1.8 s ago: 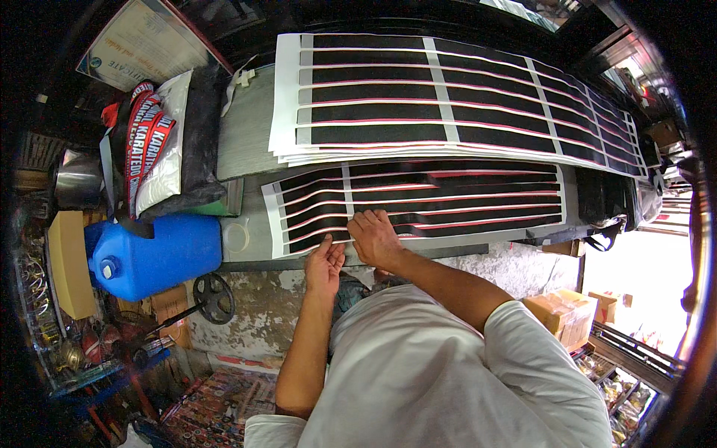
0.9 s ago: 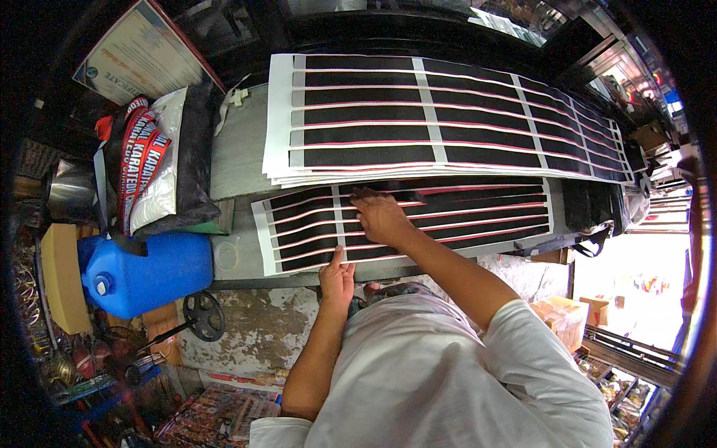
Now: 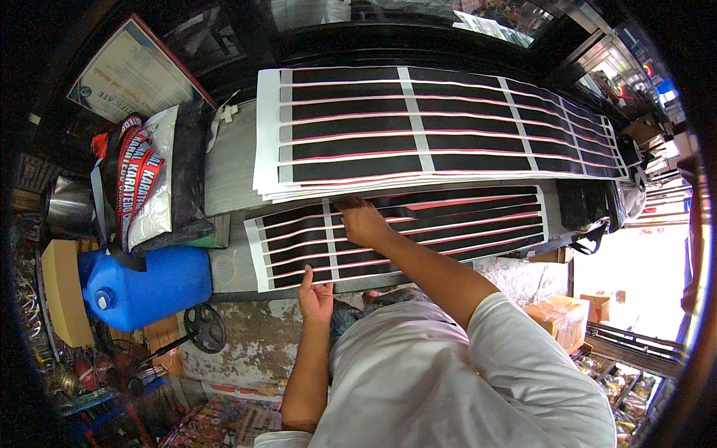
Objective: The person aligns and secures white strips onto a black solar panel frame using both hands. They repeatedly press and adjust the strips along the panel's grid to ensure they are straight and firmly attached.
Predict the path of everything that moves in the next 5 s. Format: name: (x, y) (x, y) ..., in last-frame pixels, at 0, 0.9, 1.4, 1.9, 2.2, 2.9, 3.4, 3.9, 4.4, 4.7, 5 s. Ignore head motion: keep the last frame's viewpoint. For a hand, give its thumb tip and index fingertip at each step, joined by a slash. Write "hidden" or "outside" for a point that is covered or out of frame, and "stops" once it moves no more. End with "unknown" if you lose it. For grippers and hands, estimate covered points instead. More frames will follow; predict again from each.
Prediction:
roll of white masking tape: (223, 268) (223, 268) (223, 268) (223, 268) (223, 268) (225, 267) (326, 334) (402, 321) (528, 250) (531, 231) (532, 230)
long white paper sheet with black strips: (406, 234) (395, 232) (398, 233) (401, 234) (398, 235) (398, 235) (398, 235) (409, 230) (410, 223) stops
left hand: (306, 267)/(311, 259) (313, 272)/(315, 264) (311, 274)/(312, 266) (310, 273)/(314, 268) (306, 285)/(312, 283) (241, 282)/(231, 272) (311, 343)/(318, 335) (270, 282)/(254, 267) (274, 259)/(273, 255) (311, 247)/(310, 244) (324, 240)/(323, 238)
right hand: (348, 223)/(342, 206) (341, 211)/(336, 200) (331, 212)/(332, 206) (326, 210)/(328, 202) (341, 220)/(334, 206) (364, 299)/(358, 286) (342, 341)/(343, 317) (409, 309)/(402, 300) (527, 247)/(521, 242) (531, 230)/(527, 226) (525, 226)/(525, 225)

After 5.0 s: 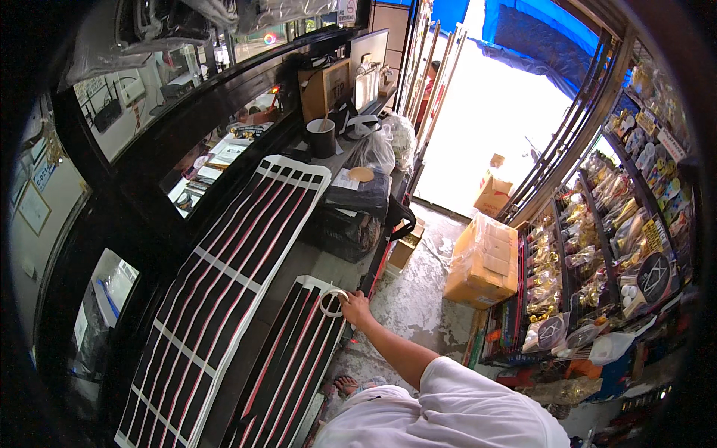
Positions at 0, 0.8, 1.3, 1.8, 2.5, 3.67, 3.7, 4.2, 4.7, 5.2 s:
roll of white masking tape: (333, 302) (321, 317) (330, 320) (355, 369) (395, 386) (339, 305) (341, 310) (341, 319) (346, 306) (343, 306)
long white paper sheet with black strips: (272, 392) (267, 406) (271, 415) stops
right hand: (329, 302)/(332, 297) (327, 310)/(328, 305) (341, 307)/(338, 301) (363, 363)/(364, 358) (397, 371)/(407, 373) (341, 300)/(337, 297) (340, 303)/(337, 299) (333, 309)/(342, 295) (338, 290)/(346, 288) (340, 292)/(344, 288)

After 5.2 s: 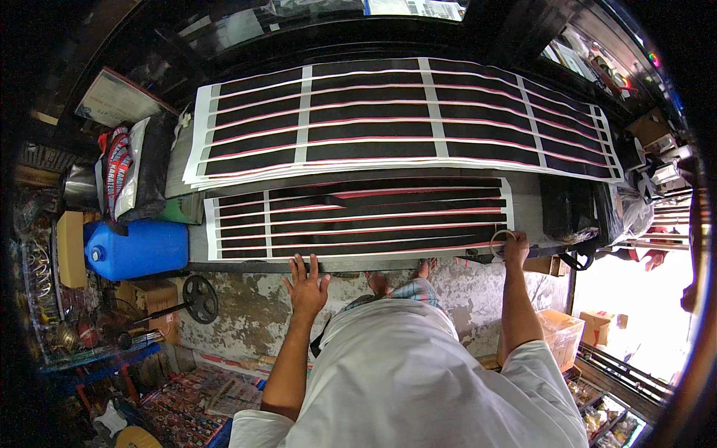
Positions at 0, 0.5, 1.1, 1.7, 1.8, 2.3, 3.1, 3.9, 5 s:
roll of white masking tape: (503, 243) (505, 239) (509, 251) (499, 232) (502, 232) (503, 230) (492, 268) (493, 231) (502, 257)
right hand: (508, 232)/(513, 235) (511, 227)/(513, 229) (510, 237)/(511, 235) (504, 222)/(509, 223) (507, 221)/(510, 222) (510, 219)/(511, 220) (492, 252)/(495, 252) (489, 217)/(497, 212) (504, 239)/(509, 236)

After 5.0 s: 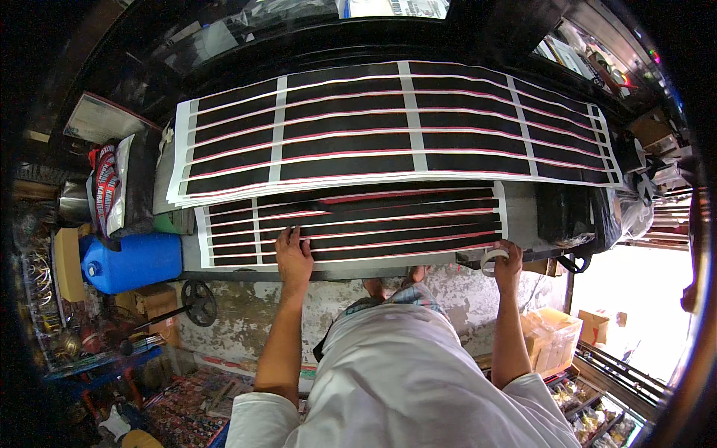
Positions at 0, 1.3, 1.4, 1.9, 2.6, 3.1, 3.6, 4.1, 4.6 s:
roll of white masking tape: (494, 262) (472, 322) (471, 324) (475, 326) (476, 322) (507, 262) (522, 235) stops
left hand: (306, 241)/(298, 228) (323, 234)/(314, 226) (326, 234)/(318, 226) (333, 234)/(325, 229) (290, 234)/(281, 226) (312, 274)/(303, 261) (322, 288)/(312, 275) (290, 265)/(277, 254) (255, 218)/(254, 211)
right hand: (496, 244)/(501, 241) (476, 306)/(483, 306) (473, 309)/(481, 309) (476, 313)/(480, 316) (476, 310)/(476, 312) (508, 259)/(506, 261) (521, 237)/(522, 238) (515, 241)/(522, 236) (488, 187)/(494, 172)

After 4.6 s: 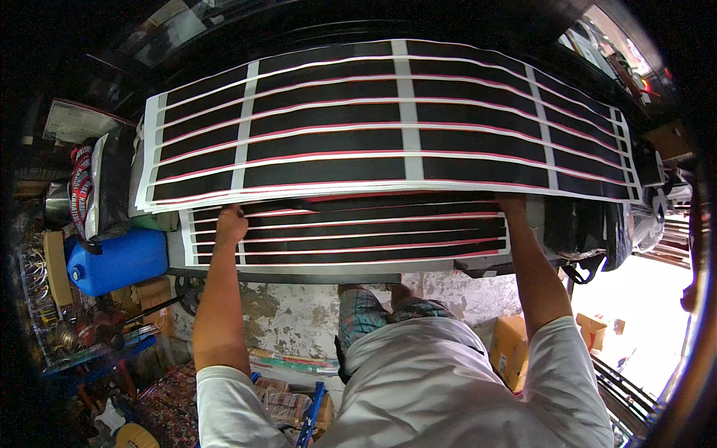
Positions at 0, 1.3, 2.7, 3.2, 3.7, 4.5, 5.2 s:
left hand: (234, 220)/(233, 213) (231, 226)/(231, 224) (230, 225)/(228, 224) (235, 222)/(232, 219) (234, 225)/(230, 217) (301, 218)/(295, 207) (296, 227)/(283, 218)
right hand: (484, 182)/(491, 166) (484, 180)/(499, 163) (480, 185)/(500, 170) (488, 186)/(503, 172) (490, 192)/(502, 180) (463, 203)/(467, 193) (463, 205)/(466, 190)

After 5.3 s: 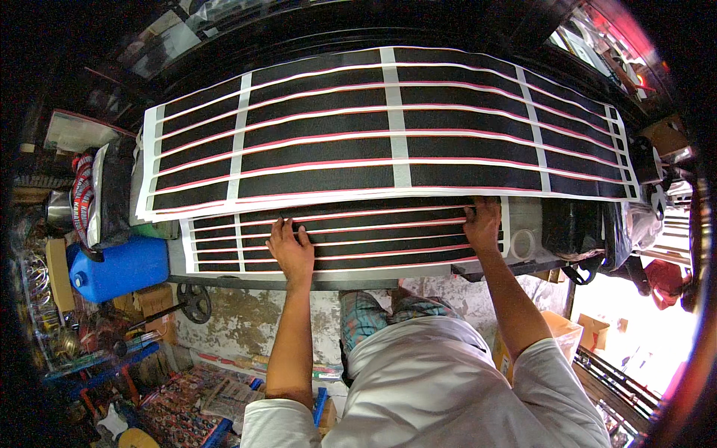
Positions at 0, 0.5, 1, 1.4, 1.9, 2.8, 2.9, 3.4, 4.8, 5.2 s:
left hand: (300, 228)/(288, 219) (301, 241)/(289, 232) (306, 243)/(296, 234) (305, 243)/(299, 233) (303, 245)/(293, 237) (317, 256)/(304, 246) (319, 254)/(306, 245) (298, 248)/(288, 237) (322, 245)/(310, 240) (307, 243)/(294, 238)
right hand: (468, 211)/(472, 195) (479, 218)/(484, 206) (483, 223)/(488, 211) (484, 229)/(488, 217) (487, 232)/(490, 220) (495, 244)/(499, 231) (494, 244)/(498, 232) stops

